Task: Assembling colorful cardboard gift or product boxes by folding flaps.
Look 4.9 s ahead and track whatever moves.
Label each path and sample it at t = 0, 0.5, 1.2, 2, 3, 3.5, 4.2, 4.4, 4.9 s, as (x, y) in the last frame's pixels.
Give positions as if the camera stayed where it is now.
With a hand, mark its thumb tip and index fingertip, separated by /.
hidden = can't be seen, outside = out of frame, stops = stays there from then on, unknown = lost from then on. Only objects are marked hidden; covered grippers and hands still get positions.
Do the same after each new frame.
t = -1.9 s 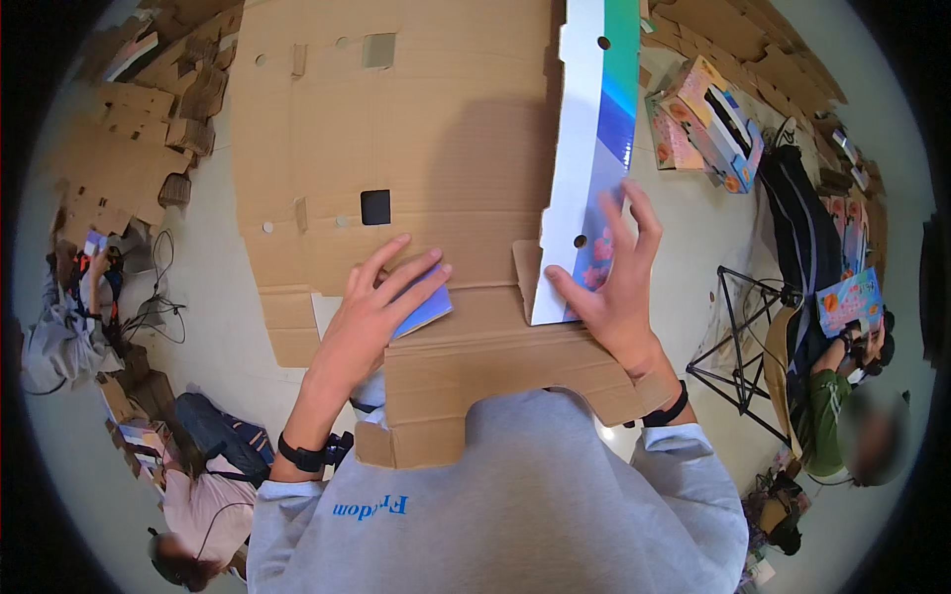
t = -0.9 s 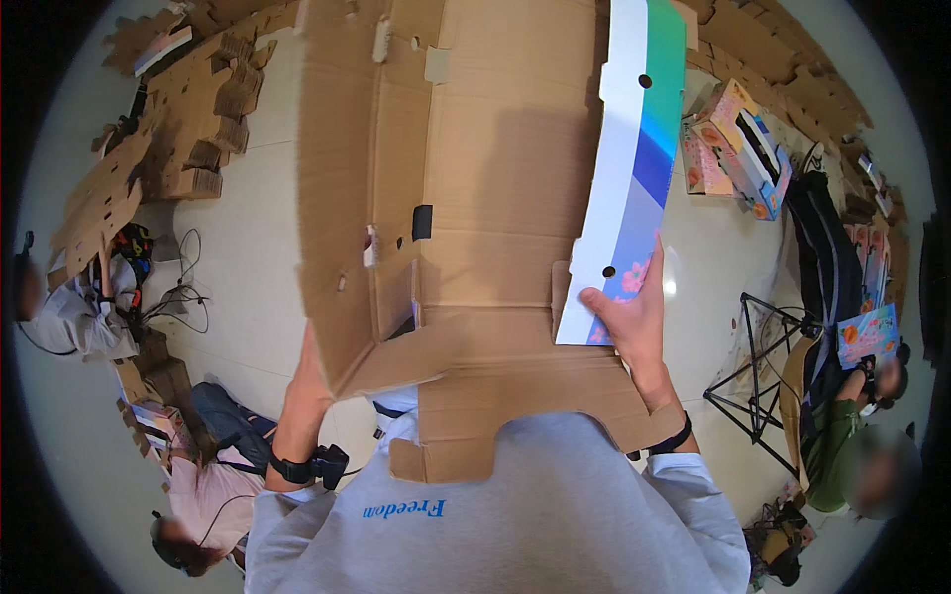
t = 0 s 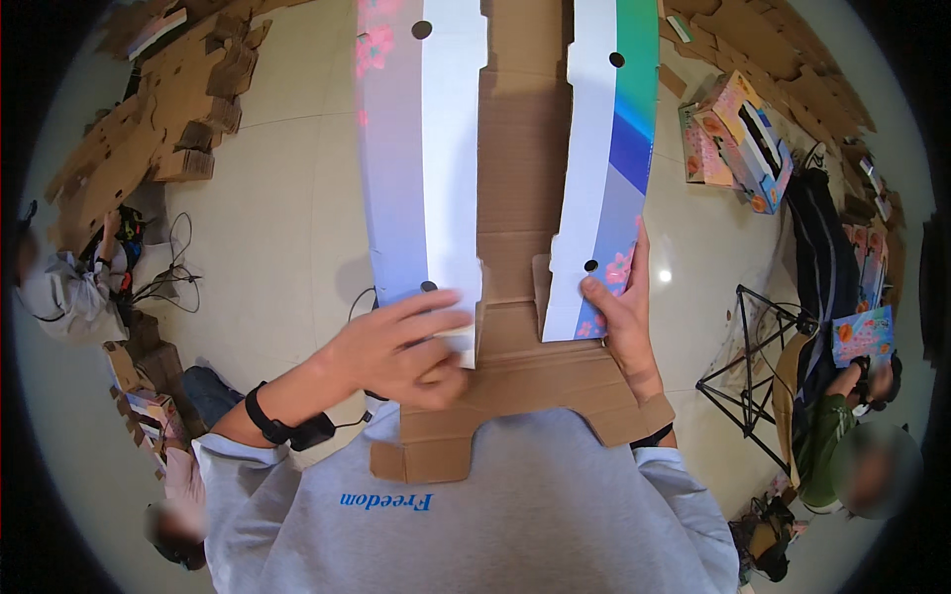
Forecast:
colorful peach-print cardboard box: (513, 178) (517, 181) (529, 183) (515, 182) (522, 171) (497, 172) (507, 197) (507, 201) (515, 190)
left hand: (455, 363)/(477, 363) (448, 371)/(414, 314) (433, 329)/(388, 250) (401, 299)/(371, 206) (486, 326)/(468, 315) (490, 353)/(488, 339) (479, 69)/(454, 57) (472, 67)/(452, 65) (389, 40)/(313, 11)
right hand: (576, 278)/(623, 214) (582, 272)/(625, 205) (686, 303)/(641, 247) (622, 267)/(622, 232) (512, 321)/(530, 318) (584, 140)/(612, 64) (569, 81)/(592, 70) (577, 72)/(592, 64) (667, 98)/(656, 94)

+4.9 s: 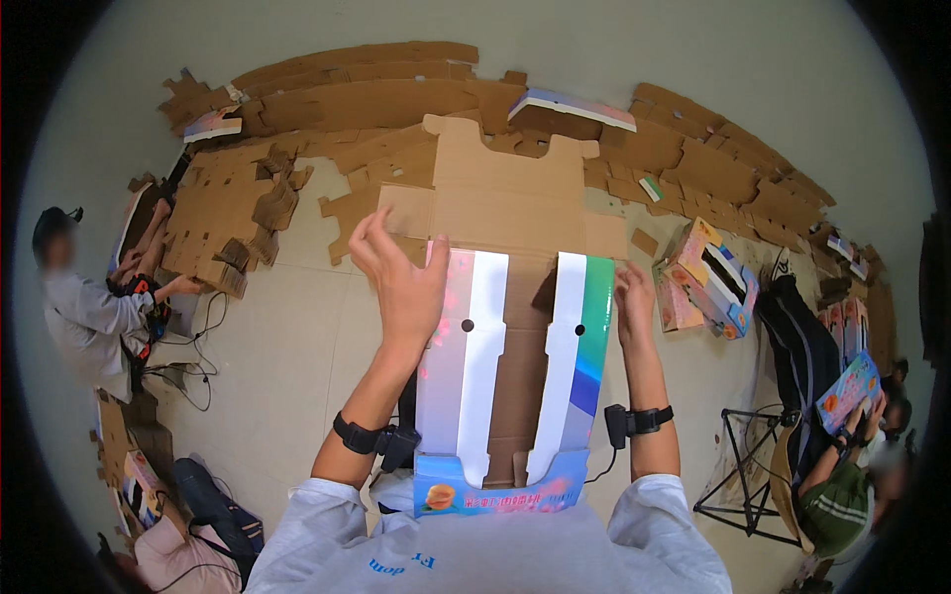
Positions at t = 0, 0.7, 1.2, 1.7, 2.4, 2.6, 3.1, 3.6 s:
colorful peach-print cardboard box: (513, 353) (514, 353) (502, 374) (490, 380) (499, 378) (498, 377) (498, 376) (707, 274)
left hand: (432, 238)/(383, 204) (434, 229)/(425, 204) (426, 257)/(447, 253) (406, 256)/(431, 264) (433, 252)/(437, 223) (423, 270)/(420, 237) (414, 401)/(417, 376) (426, 341)/(425, 328)
right hand: (630, 266)/(623, 263) (624, 218)/(604, 208) (612, 261)/(588, 251) (611, 273)/(591, 253) (608, 263)/(605, 250) (614, 290)/(602, 275) (575, 466)/(582, 421) (751, 344)/(730, 325)

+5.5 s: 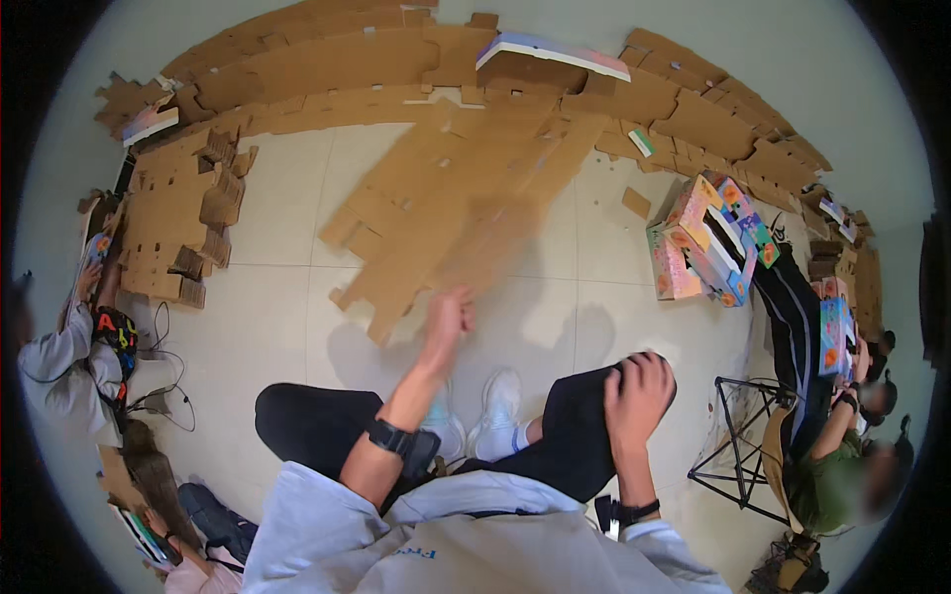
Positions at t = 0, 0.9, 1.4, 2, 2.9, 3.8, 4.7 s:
colorful peach-print cardboard box: (461, 200) (540, 368) (474, 487) (491, 523) (501, 465) (467, 431) (493, 480)
left hand: (459, 287)/(465, 313) (424, 438)/(389, 400) (443, 509)/(414, 478) (423, 548)/(413, 533) (434, 490)/(419, 456) (326, 473)/(315, 466) (430, 495)/(461, 476)
right hand: (620, 375)/(632, 358) (579, 393)/(581, 374) (546, 501)/(550, 470) (621, 457)/(631, 424) (599, 428)/(588, 444) (516, 435)/(533, 399) (513, 463)/(506, 451)

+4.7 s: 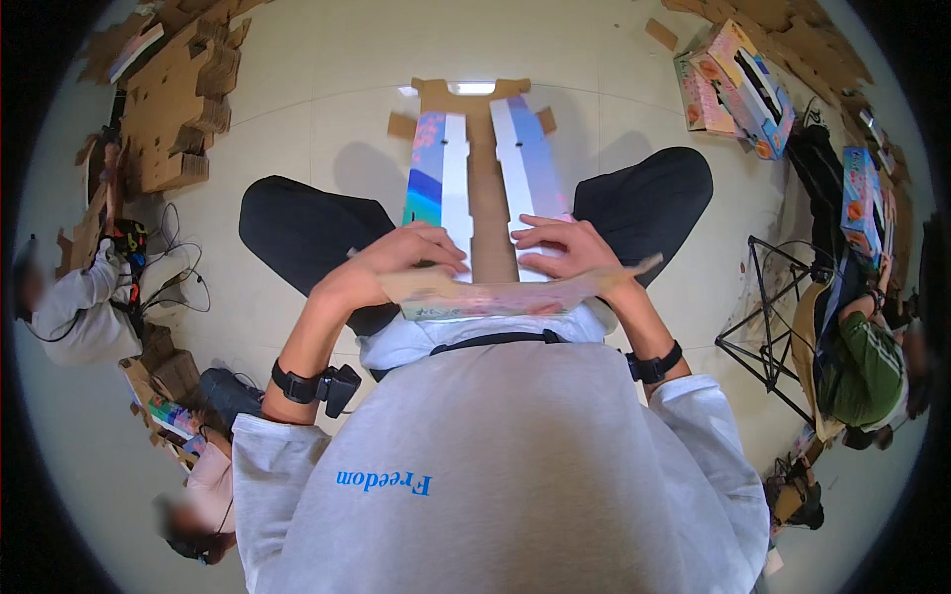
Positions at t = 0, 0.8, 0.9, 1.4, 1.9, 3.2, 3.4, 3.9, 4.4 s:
colorful peach-print cardboard box: (484, 200) (478, 189) (482, 189) (444, 126) (354, 133) (491, 141) (513, 44) (517, 182) (507, 121)
left hand: (430, 296)/(466, 271) (432, 225)/(403, 217) (436, 223)/(412, 209) (388, 267)/(350, 219) (311, 301)/(286, 257) (431, 257)/(381, 184) (417, 211)/(361, 135) (426, 190)/(415, 168) (439, 143)/(410, 127)
right hand: (528, 260)/(521, 247) (563, 197)/(554, 193) (561, 202)/(547, 200) (566, 198)/(560, 164) (508, 197)/(496, 150) (599, 221)/(594, 178) (633, 173)/(629, 132) (565, 191)/(575, 160) (566, 128)/(590, 126)

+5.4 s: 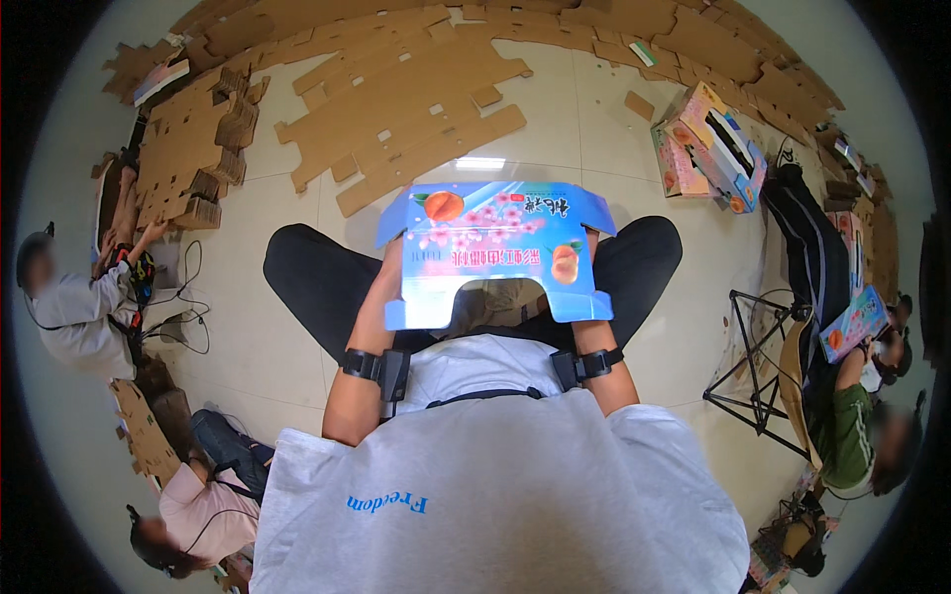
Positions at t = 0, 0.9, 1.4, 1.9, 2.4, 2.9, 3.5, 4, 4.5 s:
colorful peach-print cardboard box: (495, 249) (497, 198) (495, 238) (495, 224) (511, 188) (532, 251) (562, 264) (563, 259) (560, 257)
left hand: (424, 215)/(430, 204) (416, 190)/(397, 159) (410, 205)/(427, 177) (442, 256)/(440, 189) (431, 186)/(414, 128) (457, 115)/(435, 76) (509, 100)/(505, 106) (511, 119)/(499, 130) (564, 288)/(586, 255)
right hand: (564, 223)/(563, 208) (584, 175)/(588, 149) (584, 199)/(568, 177) (543, 243)/(561, 182) (569, 204)/(600, 138) (631, 120)/(612, 131) (675, 167)/(667, 147) (651, 153)/(671, 133) (610, 284)/(672, 250)

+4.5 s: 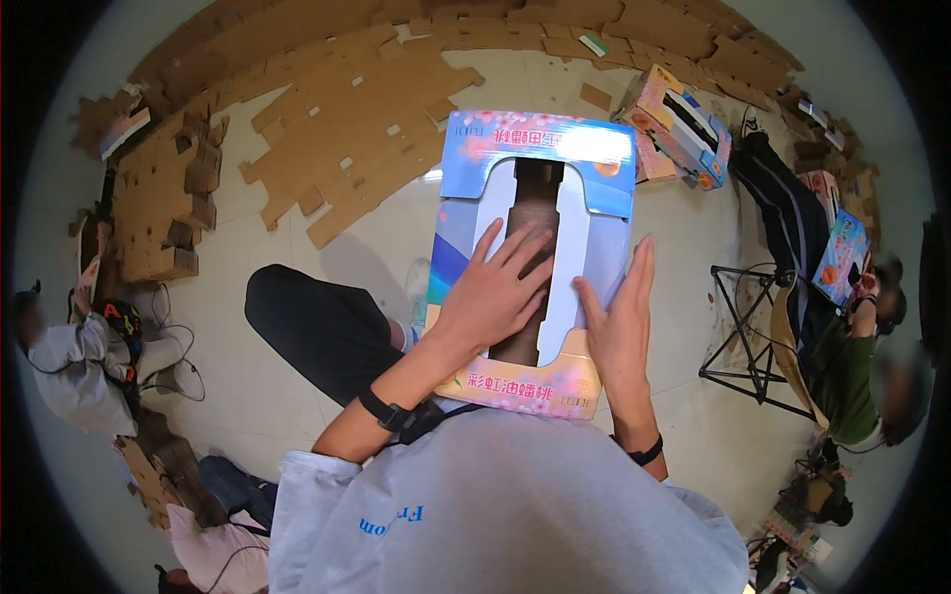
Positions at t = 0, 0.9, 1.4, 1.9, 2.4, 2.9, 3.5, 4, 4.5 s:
colorful peach-print cardboard box: (532, 260) (568, 228) (695, 121) stops
flat die-cut cardboard box blank: (357, 137) (357, 137) (357, 137) (357, 137) (357, 137) (368, 130) (389, 94) (470, 175) (482, 191)
left hand: (537, 292)/(554, 256) (439, 283)/(451, 264) (431, 318)/(441, 305) (395, 262)/(393, 254) (336, 252)/(321, 249) (319, 246)/(301, 256) (402, 192)/(401, 202) (524, 211)/(544, 258) (510, 366)/(517, 323)
right hand: (582, 281)/(640, 238) (628, 323)/(618, 301) (690, 156)/(677, 154) (573, 203)/(600, 187) (619, 231)/(639, 214) (642, 247)/(664, 236) (543, 266)/(537, 235) (462, 284)/(448, 253) (544, 225)/(550, 223)

